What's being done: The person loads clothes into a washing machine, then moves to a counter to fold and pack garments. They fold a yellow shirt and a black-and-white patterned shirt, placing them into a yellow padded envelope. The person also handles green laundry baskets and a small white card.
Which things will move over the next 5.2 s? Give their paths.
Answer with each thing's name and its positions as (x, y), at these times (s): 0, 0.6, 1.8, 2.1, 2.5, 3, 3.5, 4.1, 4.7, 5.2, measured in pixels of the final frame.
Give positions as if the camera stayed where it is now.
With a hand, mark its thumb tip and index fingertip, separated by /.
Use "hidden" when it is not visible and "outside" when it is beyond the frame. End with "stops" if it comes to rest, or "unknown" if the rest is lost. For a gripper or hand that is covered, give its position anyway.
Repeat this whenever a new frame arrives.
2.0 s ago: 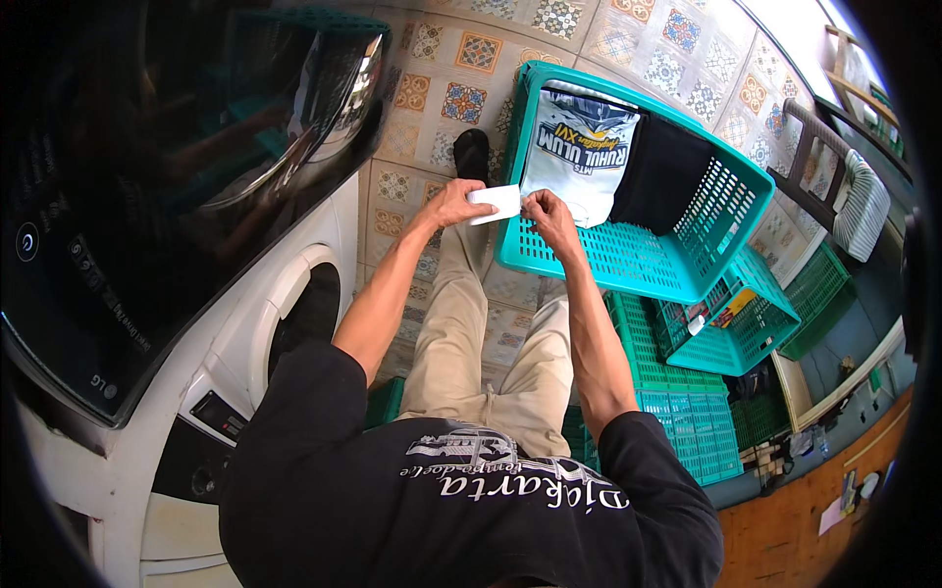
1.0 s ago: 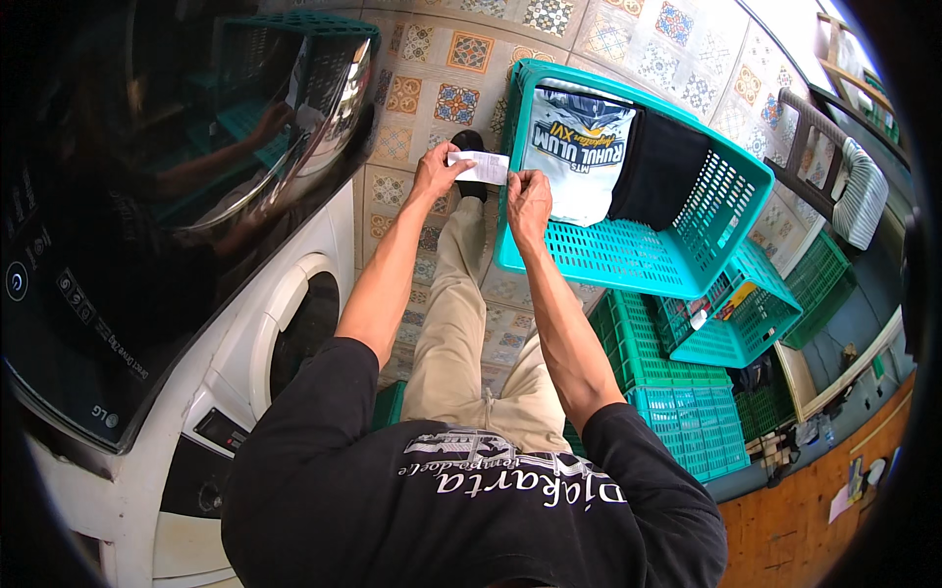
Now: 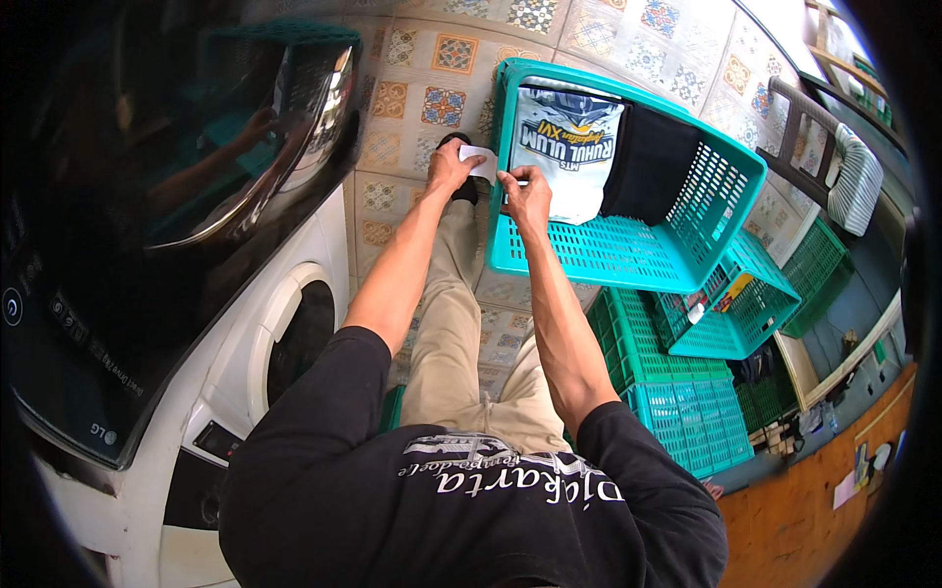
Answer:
small white paper slip: (478, 162) (488, 166) (516, 103) hidden hidden hidden hidden hidden hidden hidden
teal basket with white and black clothes: (621, 176) (622, 187) (669, 159) (700, 140) (706, 121) stops
teal basket with yellow and red clothes: (726, 300) (726, 300) (726, 300) (726, 300) (726, 300) (726, 300) (728, 297) (735, 297) (770, 373) (756, 394)
teal perforated laundry basket: (500, 91) hidden hidden (678, 160) (743, 145) (743, 145) (743, 145) (743, 145) hidden hidden
left hand: (483, 158)/(467, 149) (451, 163)/(437, 153) (542, 158)/(515, 151) (626, 173)/(606, 152) (673, 288)/(669, 271) (750, 248)/(747, 237) (755, 270)/(759, 256) (757, 260)/(759, 252) (816, 350)/(818, 337) (808, 369)/(816, 357)
right hand: (504, 175)/(513, 181) (493, 168)/(503, 163) (644, 225)/(650, 227) (702, 272)/(699, 268) (679, 339)/(673, 336) (681, 344)/(676, 345) (693, 343)/(691, 349) (713, 345)/(710, 351) (740, 425)/(734, 428) (730, 441)/(729, 440)

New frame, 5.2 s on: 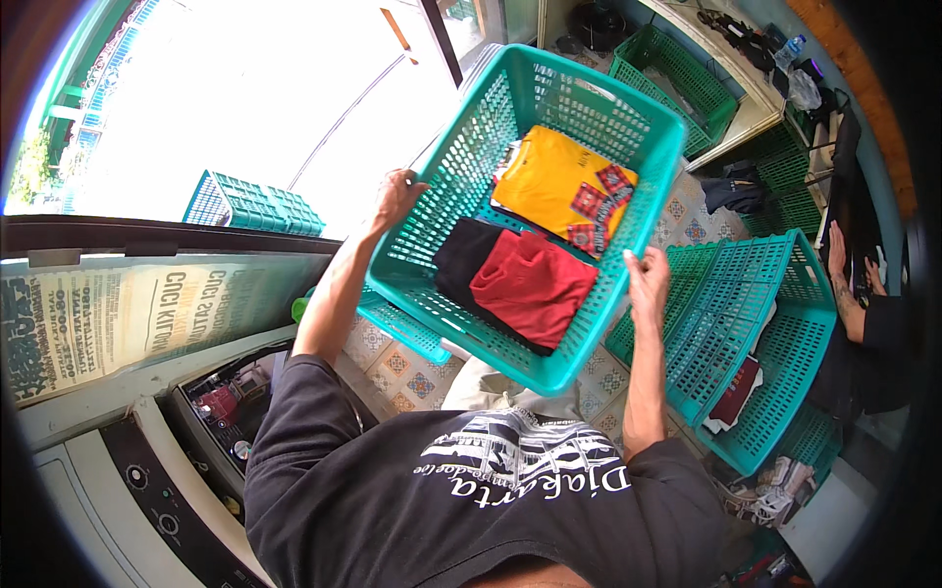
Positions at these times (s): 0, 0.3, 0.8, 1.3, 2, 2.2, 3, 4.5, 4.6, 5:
teal basket with yellow and red clothes: (533, 223) (452, 228) (427, 244) (425, 252) (423, 256) (414, 257) (399, 275) (442, 264) (453, 263) (549, 241)
left hand: (429, 188)/(414, 184) (348, 197)/(335, 196) (328, 231)/(314, 224) (312, 299)/(294, 290) (324, 285)/(323, 279) (320, 282)/(318, 273) (312, 301)/(308, 295) (362, 220)/(360, 221) (370, 218)/(367, 222) (457, 195)/(455, 199)
right hand: (628, 254)/(640, 253) (518, 263)/(532, 257) (474, 296)/(488, 290) (482, 306)/(493, 303) (449, 356)/(471, 349) (450, 361)/(470, 353) (440, 379)/(461, 370) (420, 382)/(433, 390) (434, 382)/(446, 390) (543, 367)/(547, 375)

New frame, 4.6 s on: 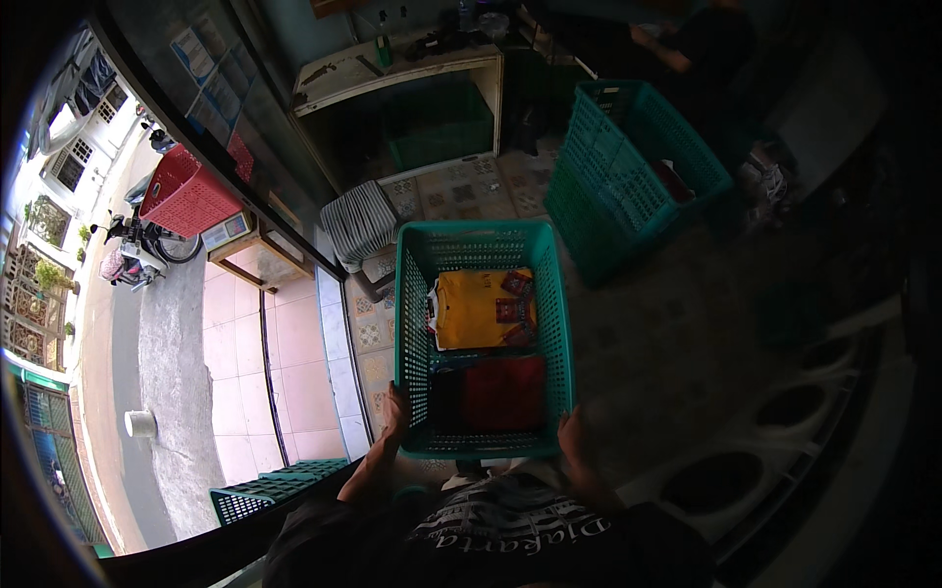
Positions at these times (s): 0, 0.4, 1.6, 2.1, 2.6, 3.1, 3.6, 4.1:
teal basket with white and black clothes: hidden hidden hidden (590, 160) (589, 162) (569, 160) hidden hidden
teal basket with yellow and red clothes: (483, 341) (511, 257) (518, 110) (507, 95) (506, 97) (494, 111) (494, 111) hidden
left hand: (402, 386)/(402, 394) (435, 306)/(435, 313) (471, 148)/(469, 158) (467, 131)/(472, 143) (469, 134)/(472, 145) (462, 221)/(455, 230) (519, 371)/(528, 377) (601, 412)/(603, 409)
right hand: (567, 412)/(578, 406) (596, 315)/(604, 316) (587, 146)/(594, 146) (581, 132)/(589, 133) (580, 131)/(589, 130) (535, 128)/(535, 128) (448, 203)/(440, 202) (532, 392)/(518, 398)

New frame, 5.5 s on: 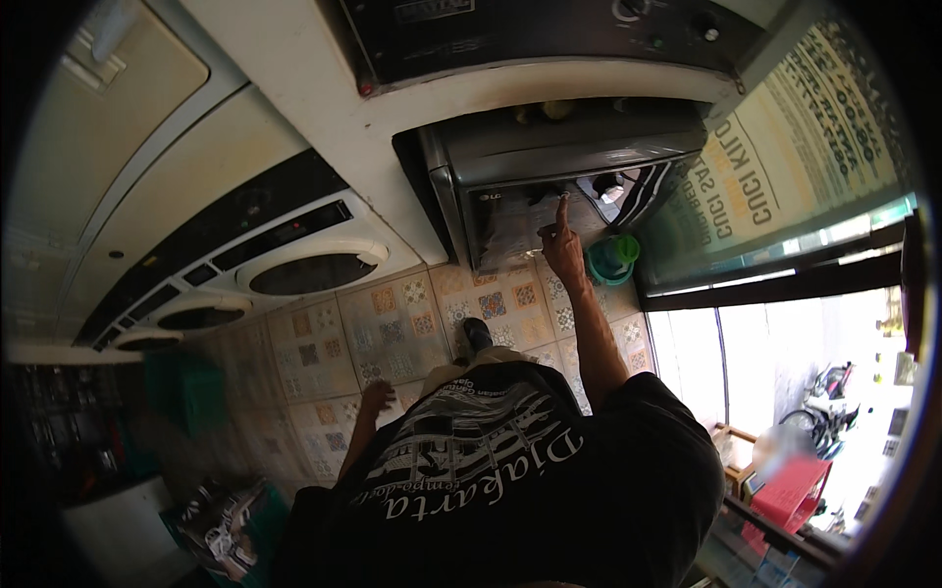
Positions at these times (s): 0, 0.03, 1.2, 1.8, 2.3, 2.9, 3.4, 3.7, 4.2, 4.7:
left hand: (389, 382)/(390, 383) (391, 386)/(392, 387) (430, 422)/(424, 417) (488, 371)/(483, 371) (489, 405)/(490, 414) (484, 384)/(479, 386) (486, 389)/(481, 391) (482, 368)/(479, 368) (485, 388)/(481, 389) (489, 381)/(484, 386)
right hand: (547, 232)/(572, 198) (550, 234)/(574, 200) (545, 240)/(568, 197) (576, 267)/(589, 227) (566, 249)/(578, 208) (551, 242)/(568, 197) (610, 260)/(626, 227) (622, 254)/(643, 224) (674, 200)/(690, 183) (676, 186)/(688, 171)

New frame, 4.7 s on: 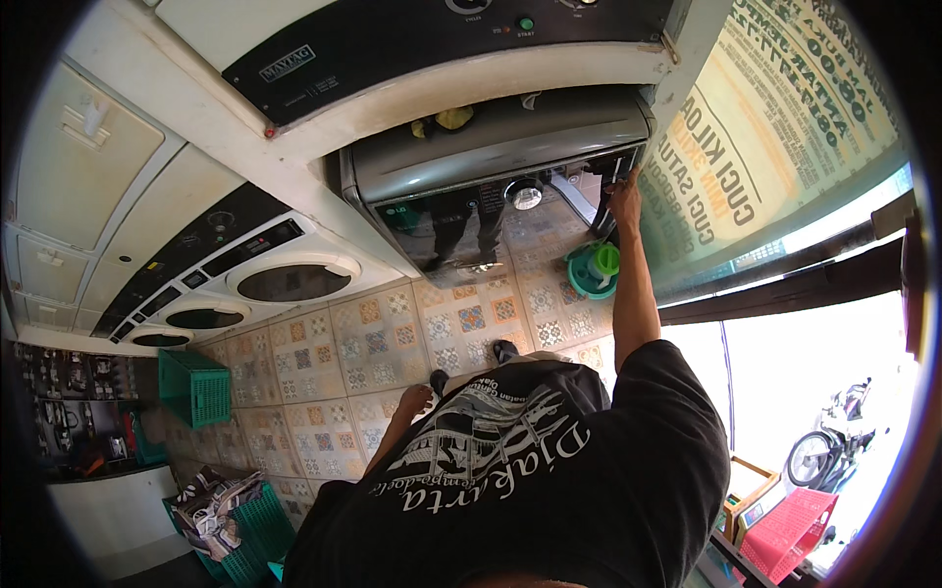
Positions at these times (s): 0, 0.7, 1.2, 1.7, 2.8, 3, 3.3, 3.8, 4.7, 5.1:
glossy black washing machine door: (497, 215) (493, 218) (489, 219) (508, 254) (500, 219) (508, 212) stops
left hand: (433, 388)/(431, 393) (421, 398)/(420, 400) (401, 409)/(400, 412) (418, 405)/(416, 404) (423, 387)/(423, 390) (419, 379)/(419, 382) (418, 398)/(419, 401) (411, 399)/(410, 402) (404, 393)/(404, 395) (443, 402)/(444, 400)
right hand: (622, 184)/(639, 165) (642, 189)/(647, 188) (648, 194)/(632, 193) (653, 262)/(629, 249) (585, 187)/(569, 212) (579, 180)/(564, 208) (576, 179)/(559, 209) (571, 199)/(554, 228) (536, 458)/(532, 462) (531, 498)/(525, 501)

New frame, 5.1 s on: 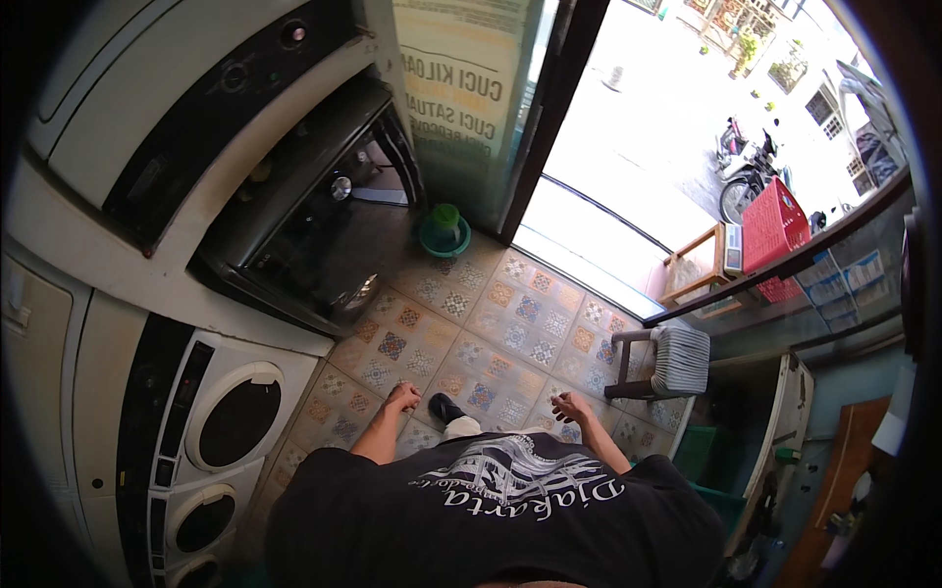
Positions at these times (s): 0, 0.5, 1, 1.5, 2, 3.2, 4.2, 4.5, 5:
left hand: (418, 398)/(417, 397) (469, 414)/(465, 416) (561, 407)/(554, 407) (602, 391)/(600, 390) (640, 361)/(635, 362) (683, 405)/(677, 406) (663, 401)/(658, 403) (651, 416)/(650, 415) (662, 403)/(656, 406)
right hand: (554, 397)/(555, 406) (591, 442)/(586, 454) (676, 459)/(668, 461) (675, 453)/(668, 456) (688, 454)/(683, 459) (738, 424)/(734, 429) stops

